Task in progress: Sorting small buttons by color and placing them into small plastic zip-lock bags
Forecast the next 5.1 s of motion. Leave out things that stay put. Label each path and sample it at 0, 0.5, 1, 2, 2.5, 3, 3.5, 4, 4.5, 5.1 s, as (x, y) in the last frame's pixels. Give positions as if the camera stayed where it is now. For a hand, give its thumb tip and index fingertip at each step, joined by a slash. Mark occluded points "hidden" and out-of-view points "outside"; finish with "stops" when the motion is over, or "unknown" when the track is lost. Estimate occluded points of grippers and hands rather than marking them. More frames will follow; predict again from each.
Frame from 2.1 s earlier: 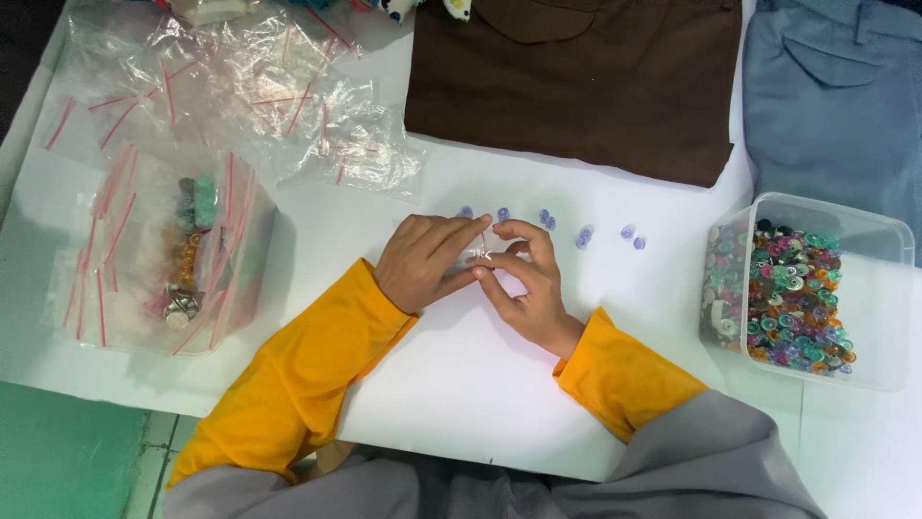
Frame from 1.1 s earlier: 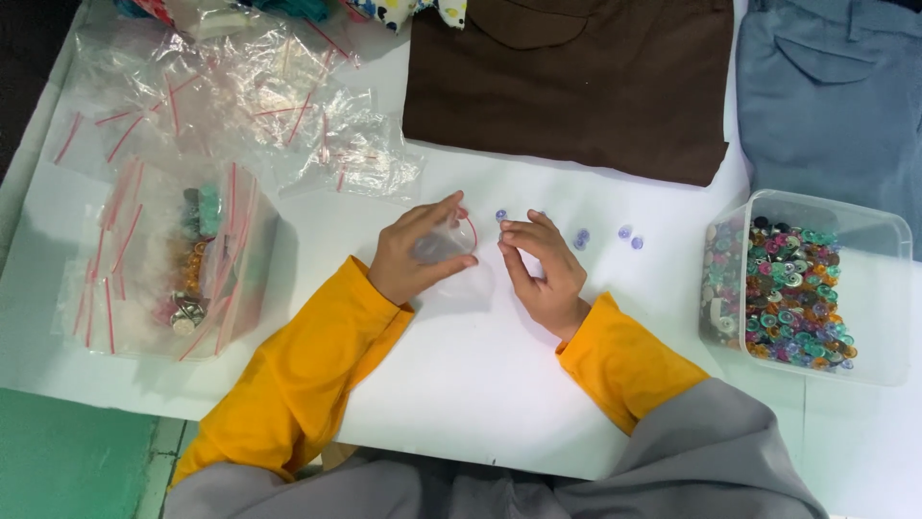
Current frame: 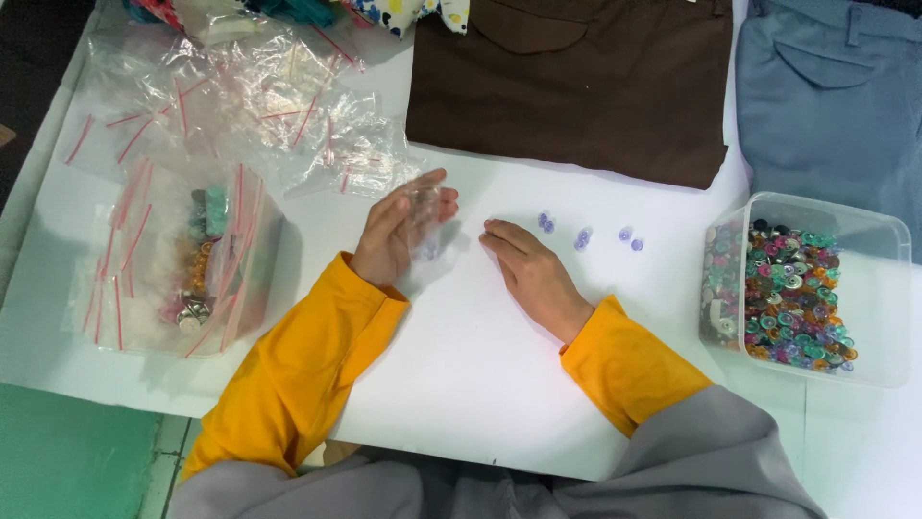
small clear zip-lock bag with red seal: (428, 226) (497, 248) (504, 238) (414, 183) (445, 202) (443, 195) (483, 230) (482, 220) (474, 202) (501, 226)
pair of small purple buttons: (429, 251) (484, 273) (486, 269) hidden hidden hidden hidden hidden hidden hidden
small purple button: (502, 205) (502, 205) (502, 205) (502, 205) (502, 205) (502, 205) (506, 179) hidden hidden hidden
pair of small purple buttons: (546, 222) (546, 222) (546, 222) (546, 222) (546, 222) (546, 222) (546, 222) (546, 222) (543, 196) (540, 182)
left hand: (403, 197)/(438, 173) (486, 213)/(538, 231) (495, 194)/(547, 218) (371, 142)/(453, 152) (411, 159)/(491, 177) (408, 148)/(485, 170) (458, 185)/(530, 208) (460, 169)/(532, 187) (450, 155)/(510, 163) (488, 181)/(540, 200)
right hand: (496, 247)/(480, 237) (536, 215)/(532, 201) (556, 196)/(534, 185) (482, 205)/(471, 186) (500, 205)/(495, 197) (545, 175)/(529, 164) (525, 185)/(524, 156) (551, 184)/(541, 170) (536, 201)/(533, 192) (545, 190)/(534, 172)

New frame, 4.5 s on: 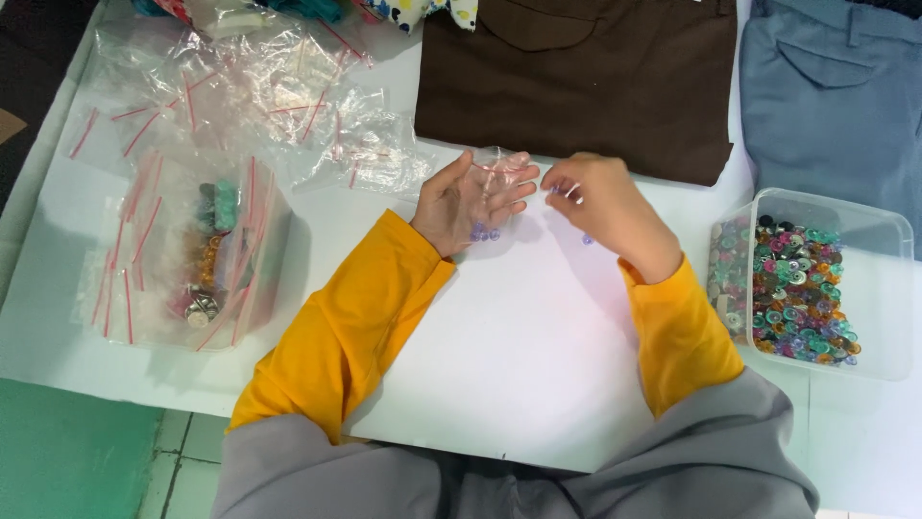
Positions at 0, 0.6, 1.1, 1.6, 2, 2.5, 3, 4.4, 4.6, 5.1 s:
small clear zip-lock bag with red seal: (488, 198) (516, 221) (517, 181) (553, 240) (546, 231) (525, 200) (547, 248) (578, 178) stops
pair of small purple buttons: (588, 238) (588, 238) (571, 244) (614, 195) hidden hidden hidden hidden hidden hidden
pair of small purple buttons: (648, 234) (648, 234) (648, 234) (648, 234) (648, 234) (614, 210) (580, 214) hidden hidden hidden
left hand: (465, 150)/(525, 159) (504, 176)/(555, 196) (500, 131)/(553, 150) (550, 194)/(597, 222) (532, 179)/(582, 201) (502, 148)/(564, 169) (543, 204)/(591, 231) (562, 211)/(561, 191) (564, 213)/(562, 201) (563, 206)/(557, 201)
right hand: (550, 197)/(548, 188) (567, 184)/(556, 165) (579, 251)/(567, 250) (617, 203)/(617, 184) (640, 188)/(640, 170) (605, 211)/(601, 202) (593, 217)/(576, 200) (568, 210)/(575, 203) (571, 211)/(577, 206) (582, 203)/(578, 195)

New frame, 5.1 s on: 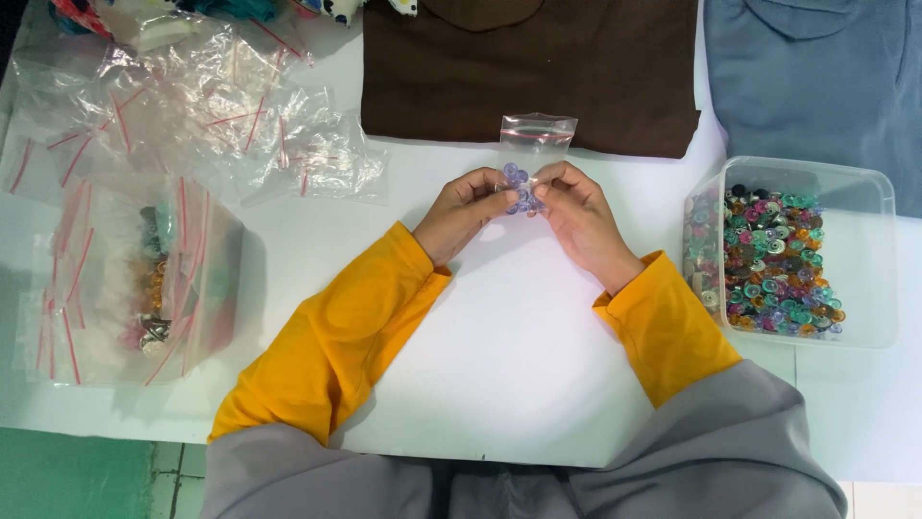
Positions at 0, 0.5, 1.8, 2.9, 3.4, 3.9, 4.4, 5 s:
right hand: (538, 189)/(534, 181) (536, 192)/(531, 186) (527, 214)/(530, 183) (542, 185)/(537, 183) (529, 201)/(536, 179) (530, 202)/(535, 179) (526, 206)/(537, 181) (536, 195)/(540, 178)

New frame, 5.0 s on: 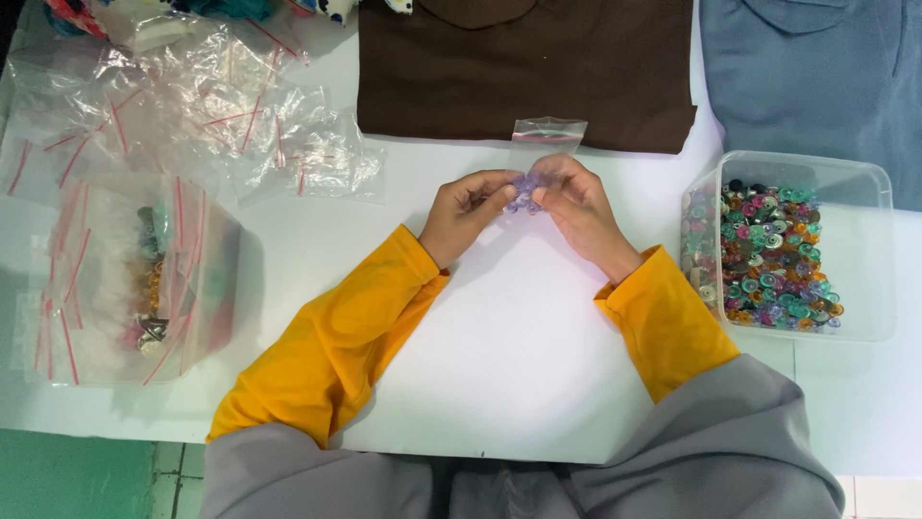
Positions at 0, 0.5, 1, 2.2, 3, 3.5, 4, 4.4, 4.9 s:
small clear zip-lock bag with red seal: (539, 163) (538, 167) (542, 164) (548, 163) (548, 157) (549, 164) (540, 153) (513, 161) (513, 165)
left hand: (516, 190)/(521, 175) (529, 211)/(523, 176) (529, 214)/(525, 187) (509, 194)/(511, 183) (509, 191)/(512, 187) (516, 197)/(515, 175) (513, 192)/(513, 170) (521, 210)/(520, 181) (521, 209)/(520, 188)
right hand: (531, 191)/(535, 174) (536, 180)/(535, 180) (536, 180)/(537, 177) (527, 198)/(529, 185) (534, 188)/(536, 178) (528, 183)/(525, 183) (535, 189)/(532, 164) (531, 191)/(529, 177) (526, 189)/(520, 189)

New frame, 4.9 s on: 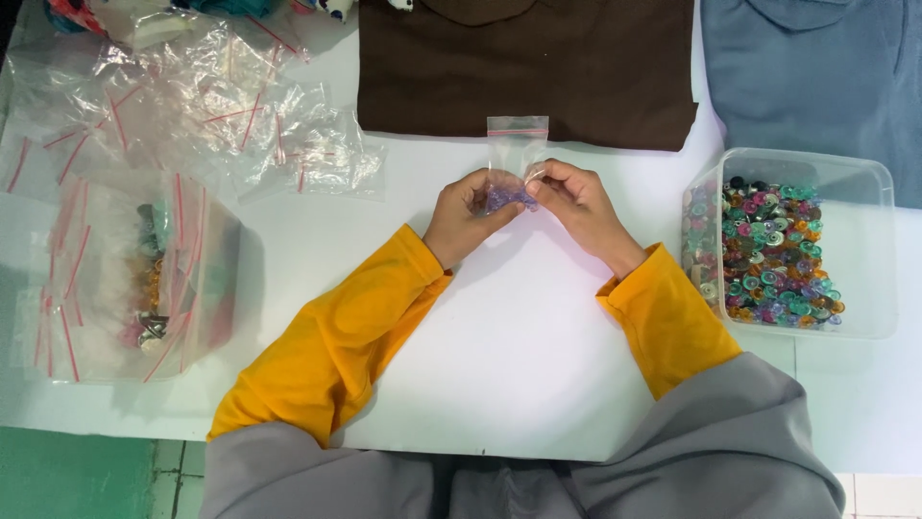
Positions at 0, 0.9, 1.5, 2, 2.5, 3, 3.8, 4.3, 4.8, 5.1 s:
small clear zip-lock bag with red seal: (514, 163) (515, 160) (539, 148) (544, 163) (533, 167) (537, 154) (546, 170) (540, 162) (520, 190) (520, 192)
left hand: (522, 207)/(521, 186) (524, 204)/(516, 184) (517, 187)/(517, 168) (511, 188)/(515, 182) (499, 175)/(508, 166) (506, 178)/(509, 161) (523, 193)/(521, 174) (518, 188)/(521, 178) (504, 180)/(508, 174) (507, 184)/(509, 175)
right hand: (527, 187)/(521, 186) (527, 189)/(524, 188) (534, 177)/(534, 170) (530, 182)/(531, 179) (540, 173)/(532, 163) (534, 181)/(532, 167) (530, 188)/(534, 170) (537, 178)/(536, 169) (526, 202)/(520, 196) (542, 169)/(542, 164)

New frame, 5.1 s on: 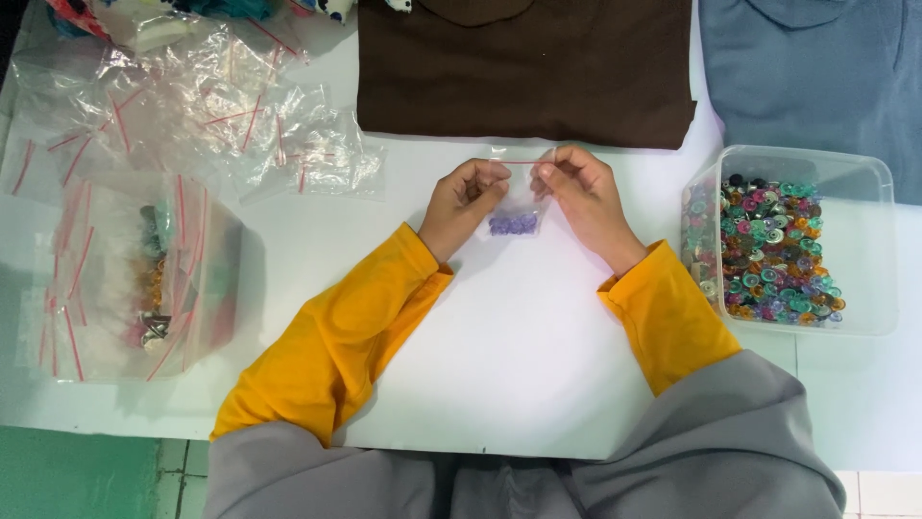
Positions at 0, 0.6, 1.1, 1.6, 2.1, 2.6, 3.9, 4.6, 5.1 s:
small clear zip-lock bag with red seal: (519, 192) (517, 207) (516, 215) (520, 228) (514, 219) (515, 213) (511, 234) (297, 268) (95, 273)
left hand: (506, 184)/(508, 174) (499, 176)/(494, 184) (512, 185)/(507, 177) (513, 193)/(509, 196) (507, 181)/(503, 187) (504, 179)/(498, 184) (505, 197)/(500, 205) (277, 294)/(269, 293) (101, 288)/(85, 306)
right hand: (541, 169)/(540, 164) (541, 177)/(551, 185) (533, 185)/(549, 190) (521, 195)/(524, 192) (530, 182)/(528, 185) (537, 177)/(537, 180) (515, 208)/(515, 207) (321, 248)/(311, 236) (108, 241)/(60, 257)

